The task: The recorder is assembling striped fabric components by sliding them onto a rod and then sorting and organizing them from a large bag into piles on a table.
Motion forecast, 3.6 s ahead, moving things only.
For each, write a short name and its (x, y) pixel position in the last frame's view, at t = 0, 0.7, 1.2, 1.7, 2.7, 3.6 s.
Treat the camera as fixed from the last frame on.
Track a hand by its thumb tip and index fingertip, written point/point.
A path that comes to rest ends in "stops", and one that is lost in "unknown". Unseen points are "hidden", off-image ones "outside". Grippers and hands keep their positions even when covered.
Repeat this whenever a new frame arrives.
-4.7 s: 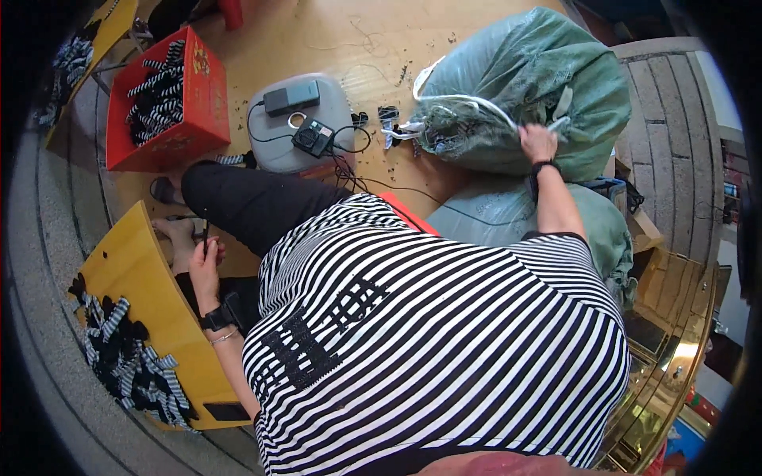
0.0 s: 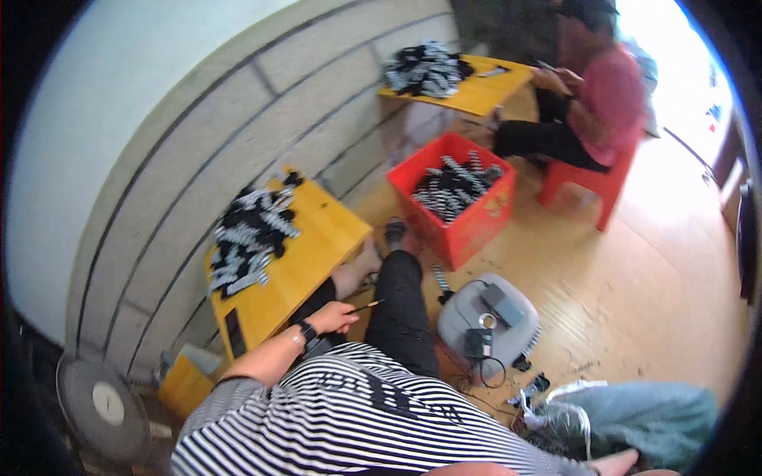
thin black rod with gold band: (360, 308) (362, 292) (356, 285) (365, 289) (284, 285) (251, 294)
bunch of black and striped fabric pieces: hidden hidden outside hidden (267, 185) (257, 209)
left hand: (358, 318)/(351, 324) (360, 304)/(361, 309) (358, 293)/(362, 296) (363, 301)/(367, 305) (289, 294)/(300, 297) (255, 290)/(266, 288)

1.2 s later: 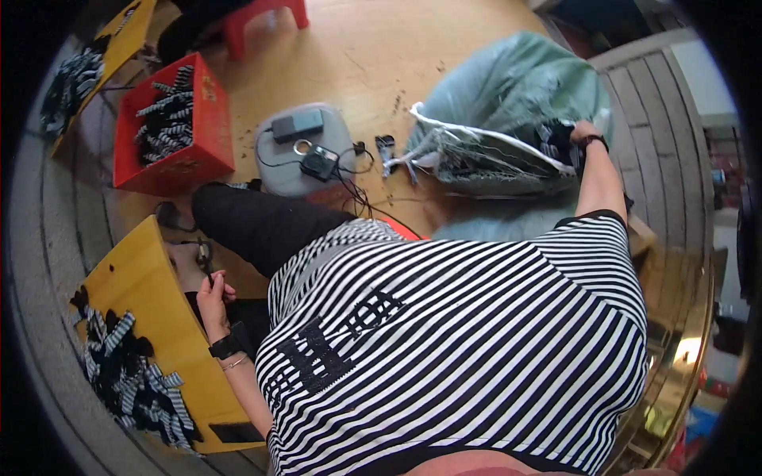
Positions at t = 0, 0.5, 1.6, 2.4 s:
thin black rod with gold band: (208, 271) (216, 263) (187, 356) (195, 402)
bunch of black and striped fabric pieces: (552, 140) (555, 28) (80, 333) (101, 359)
left hand: (218, 273)/(223, 270) (228, 270)/(234, 268) (199, 353)/(204, 340) (190, 395)/(188, 381)
right hand: (575, 139)/(579, 132) (570, 17)/(570, 14) (64, 349)/(51, 339) (77, 353)/(62, 349)

